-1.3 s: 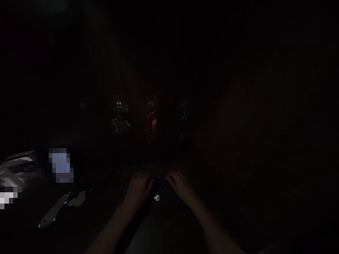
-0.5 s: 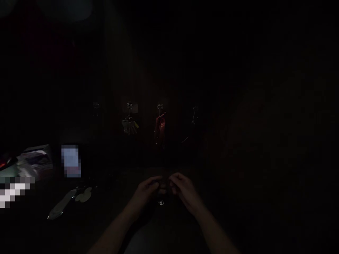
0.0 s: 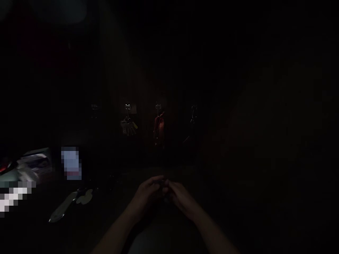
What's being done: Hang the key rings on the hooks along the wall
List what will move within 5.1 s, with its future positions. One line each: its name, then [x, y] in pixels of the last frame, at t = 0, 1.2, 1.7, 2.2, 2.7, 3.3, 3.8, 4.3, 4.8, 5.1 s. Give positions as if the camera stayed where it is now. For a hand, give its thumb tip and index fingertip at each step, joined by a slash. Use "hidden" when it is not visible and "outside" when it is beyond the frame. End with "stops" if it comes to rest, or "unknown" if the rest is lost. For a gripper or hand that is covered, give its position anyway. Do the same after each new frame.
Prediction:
key ring with dark blue fob: [164, 186] [184, 168] [198, 130] [192, 129] stops
key ring with silver key: [161, 202] [161, 202] [161, 202] [161, 202] [161, 202] [161, 202] [161, 202] [159, 199] [158, 183] [158, 183]
left hand: [160, 184]/[163, 177] [151, 179]/[151, 174] [150, 179]/[151, 175] [149, 178]/[151, 175] [149, 179]/[151, 177] [149, 180]/[150, 177] [148, 180]/[151, 177] [149, 181]/[153, 178] [153, 178]/[160, 180] [154, 178]/[162, 184]
right hand: [167, 179]/[162, 189] [183, 162]/[179, 162] [198, 123]/[193, 125] [191, 121]/[187, 126] [188, 137]/[188, 140] [174, 166]/[173, 165] [168, 195]/[164, 193] [167, 195]/[164, 191] [164, 180]/[160, 177] [165, 176]/[163, 172]

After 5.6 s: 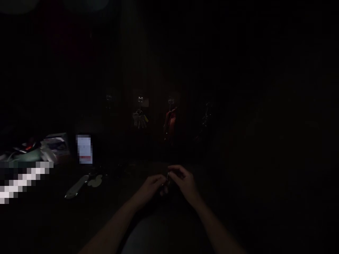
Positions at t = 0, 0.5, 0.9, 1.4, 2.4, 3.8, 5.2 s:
key ring with silver key: [166, 181] [166, 180] [171, 173] [180, 169] [202, 151] [204, 123] [204, 123]
left hand: [167, 176]/[167, 189] [165, 175]/[170, 183] [161, 171]/[172, 178] [164, 175]/[175, 178] [160, 172]/[162, 171] [161, 177]/[163, 175] [107, 171]/[118, 162]
right hand: [169, 173]/[168, 169] [169, 172]/[168, 174] [175, 166]/[176, 169] [185, 161]/[184, 163] [203, 144]/[207, 143] [197, 142]/[207, 138] [136, 176]/[133, 176]

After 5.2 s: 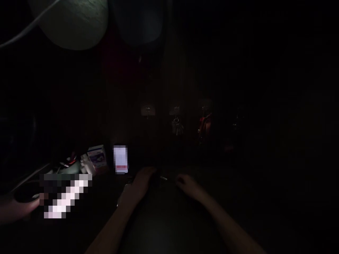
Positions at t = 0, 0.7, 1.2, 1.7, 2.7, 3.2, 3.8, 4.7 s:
key ring with black fob: [158, 177] [158, 177] [158, 177] [153, 178] [165, 180] [157, 170] [148, 127] [148, 129]
right hand: [177, 182]/[174, 183] [179, 179]/[175, 177] [179, 178]/[177, 177] [177, 175]/[172, 172] [169, 173]/[167, 178] [174, 172]/[171, 174] [172, 176]/[167, 177] [170, 179]/[166, 179]

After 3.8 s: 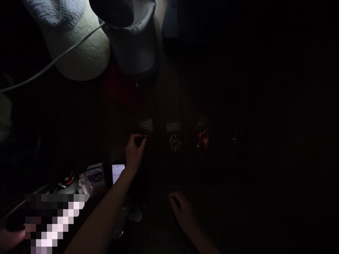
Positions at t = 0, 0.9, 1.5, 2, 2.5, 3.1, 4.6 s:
key ring with black-headed key: hidden [140, 206] [140, 206] [140, 206] [142, 200] [158, 207] [152, 200]
left hand: [145, 139]/[142, 136] [142, 152]/[139, 145] [133, 190]/[135, 187] [135, 196]/[136, 198] [142, 190]/[144, 194] [153, 198]/[157, 195] [146, 189]/[146, 191]
right hand: [171, 198]/[167, 199] [170, 201]/[165, 201] [167, 205]/[162, 204] [168, 204]/[163, 204] [166, 205]/[161, 205] [166, 199]/[166, 202] [160, 210]/[159, 204]

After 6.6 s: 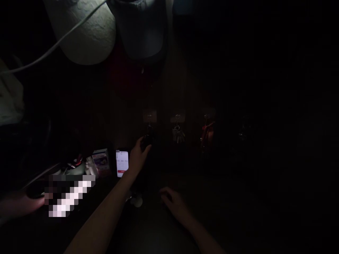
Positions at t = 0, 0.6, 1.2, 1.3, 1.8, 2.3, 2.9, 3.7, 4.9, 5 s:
key ring with pale charms: [132, 200] [132, 200] [132, 200] [132, 200] [133, 196] [147, 191] [160, 194] [164, 196] [150, 141] [150, 140]
left hand: [150, 146]/[146, 137] [137, 166]/[138, 160] [134, 194]/[137, 187] [134, 194]/[138, 189] [134, 186]/[137, 187] [146, 176]/[147, 175] [160, 185]/[162, 184] [162, 187]/[164, 185] [145, 128]/[145, 128] [146, 126]/[146, 127]
right hand: [163, 196]/[158, 194] [162, 197]/[158, 195] [162, 197]/[157, 195] [162, 197]/[157, 195] [161, 197]/[157, 195] [164, 189]/[161, 189] [166, 185]/[165, 187] [168, 184]/[167, 190] stops

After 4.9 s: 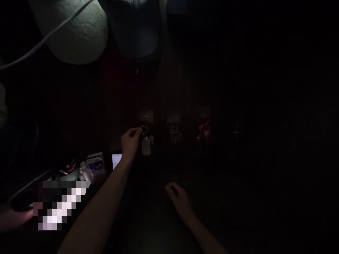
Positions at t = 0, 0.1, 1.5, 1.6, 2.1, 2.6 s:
left hand: [142, 129]/[142, 129] [142, 128]/[143, 128] [145, 167]/[145, 163] [148, 173]/[148, 169] [156, 189]/[159, 194] [159, 192]/[161, 199]
right hand: [166, 186]/[166, 192] [166, 186]/[166, 192] [186, 175]/[184, 179] [185, 175]/[183, 179] [180, 179]/[179, 185] [178, 185]/[175, 182]

